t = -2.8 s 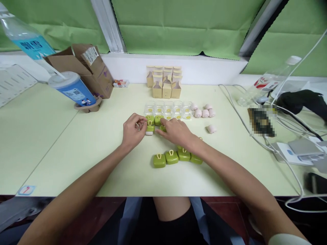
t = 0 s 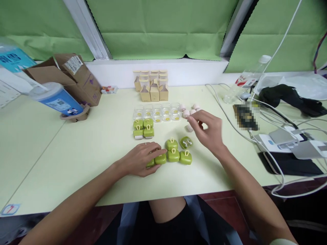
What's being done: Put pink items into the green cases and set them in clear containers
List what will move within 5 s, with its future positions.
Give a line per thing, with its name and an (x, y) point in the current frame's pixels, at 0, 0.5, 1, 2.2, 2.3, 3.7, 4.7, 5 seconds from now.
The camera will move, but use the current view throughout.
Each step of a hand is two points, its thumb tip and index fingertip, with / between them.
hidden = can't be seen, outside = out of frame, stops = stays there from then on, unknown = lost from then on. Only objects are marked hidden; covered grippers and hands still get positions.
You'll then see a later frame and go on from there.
green case with yellow loop: (160, 159) (160, 159) (160, 159) (149, 137) (150, 137) (157, 144) (153, 137) (154, 137)
pink rounded item: (199, 128) (199, 128) (199, 128) (190, 127) (191, 123) (163, 141) (167, 130) (167, 131)
left hand: (159, 163)/(168, 153) (160, 165)/(167, 154) (159, 163)/(165, 154) (153, 143)/(150, 131) (153, 143)/(150, 130) (162, 149)/(160, 135) (159, 144)/(153, 130) (159, 146)/(154, 131)

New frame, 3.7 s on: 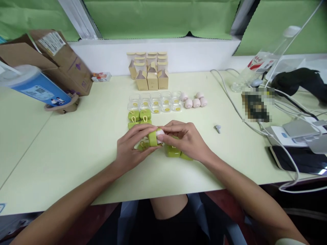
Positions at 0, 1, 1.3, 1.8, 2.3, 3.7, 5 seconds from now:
green case with yellow loop: (154, 138) (149, 129) (150, 130) (148, 134) (150, 136) (153, 134) (173, 87)
pink rounded item: (160, 135) (165, 122) (164, 122) (157, 134) (156, 135) (154, 136) hidden
left hand: (160, 143)/(158, 127) (157, 138)/(149, 122) (157, 140)/(150, 123) (157, 141)/(151, 124) (159, 144)/(154, 125) (154, 139)/(155, 127) (118, 111)/(117, 109)
right hand: (157, 138)/(153, 131) (165, 126)/(164, 116) (166, 132)/(166, 115) (163, 137)/(156, 124) (162, 137)/(155, 127) (156, 142)/(148, 132) (174, 85)/(170, 81)

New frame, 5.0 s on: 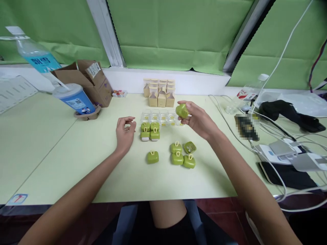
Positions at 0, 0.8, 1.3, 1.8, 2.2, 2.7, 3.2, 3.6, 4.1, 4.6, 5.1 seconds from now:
green case with yellow loop: (182, 111) (164, 126) (163, 127) (163, 130) (164, 133) (163, 128) stops
green case with yellow loop: (153, 157) (153, 157) (153, 157) (153, 157) (153, 157) (153, 157) (153, 157) (153, 157) (158, 151) (154, 138) (159, 143)
pink rounded item: (190, 121) (190, 121) (190, 121) (190, 121) (190, 121) (190, 121) (190, 121) (190, 121) (189, 121) (178, 128) (168, 141)
left hand: (135, 123)/(134, 121) (142, 126)/(141, 126) (142, 126)/(141, 125) (155, 150)/(155, 146) (152, 143)/(153, 142) (141, 126)/(140, 125) (142, 127)/(141, 125) (148, 141)/(149, 138) (164, 158)/(164, 148) (160, 145)/(158, 129) (163, 150)/(162, 136)
right hand: (182, 109)/(178, 105) (166, 131)/(162, 123) (165, 133)/(160, 121) (195, 119)/(192, 116) (167, 135)/(165, 129) (168, 124)/(165, 125) (166, 123)/(162, 122) (178, 114)/(176, 113) (191, 123)/(189, 118) (177, 133)/(181, 121) (168, 147)/(167, 137)

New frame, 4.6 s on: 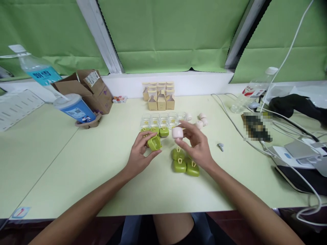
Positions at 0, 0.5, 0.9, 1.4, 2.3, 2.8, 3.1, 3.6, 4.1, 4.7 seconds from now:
green case with yellow loop: (154, 143) (159, 149) (160, 150) (162, 146) (163, 146) (165, 145) (168, 148) (166, 147) (163, 146) (190, 128)
pink rounded item: (177, 133) (167, 148) (167, 149) (167, 146) (165, 150) (166, 147) (172, 150) (168, 147) (166, 142) hidden
left hand: (161, 150)/(157, 133) (164, 157)/(161, 141) (165, 157)/(163, 141) (165, 154)/(165, 137) (162, 151)/(166, 138) (164, 154)/(165, 136) (166, 152)/(165, 139) (167, 155)/(166, 139) (164, 151)/(163, 139) (137, 132)/(133, 125)
right hand: (178, 138)/(181, 125) (168, 154)/(166, 143) (168, 153)/(168, 145) (165, 155)/(164, 142) (168, 152)/(160, 149) (164, 152)/(159, 142) (166, 155)/(166, 146) (166, 156)/(165, 138) (168, 156)/(163, 148) (182, 135)/(185, 119)

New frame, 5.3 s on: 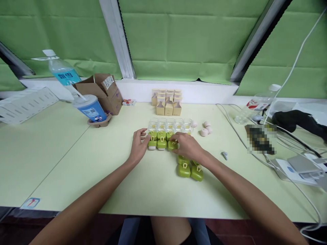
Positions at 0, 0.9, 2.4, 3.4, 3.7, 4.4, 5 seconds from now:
green case with yellow loop: (184, 170) (184, 170) (166, 154) (161, 150) (162, 151) (163, 152) (166, 155)
pink rounded item: (204, 132) hidden (174, 154) (167, 149) (167, 150) (169, 151) (174, 154)
left hand: (149, 134)/(146, 130) (161, 150)/(164, 145) (175, 159)/(173, 146) (170, 153)/(169, 144) (171, 154)/(169, 145) (174, 162)/(168, 145) (178, 165)/(171, 146)
right hand: (175, 150)/(171, 141) (190, 127)/(190, 126) (175, 156)/(172, 149) unknown

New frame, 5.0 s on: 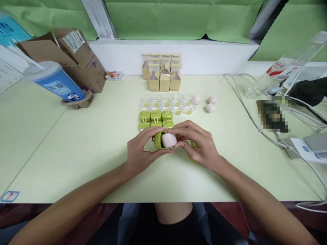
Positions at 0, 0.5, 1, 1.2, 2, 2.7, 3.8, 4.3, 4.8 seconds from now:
green case with yellow loop: (159, 140) (162, 138) (169, 133) (167, 133) (166, 131) (165, 135) (174, 135) (178, 126) (167, 141)
pink rounded item: (169, 140) (170, 139) (170, 140) (169, 139) (169, 136) (170, 132) hidden hidden (174, 137)
left hand: (174, 151)/(166, 129) (174, 152)/(169, 121) (168, 143)/(168, 120) (166, 139)/(169, 120) (166, 142)/(170, 119) (174, 147)/(171, 132) (164, 136)/(166, 144) (159, 135)/(156, 114) (171, 150)/(173, 133)
right hand: (174, 143)/(166, 134) (170, 147)/(162, 135) (167, 148)/(162, 138) (166, 143)/(162, 136) (165, 142)/(161, 131) (171, 137)/(168, 129) (172, 142)/(167, 123) (176, 137)/(177, 117) (170, 147)/(166, 130)

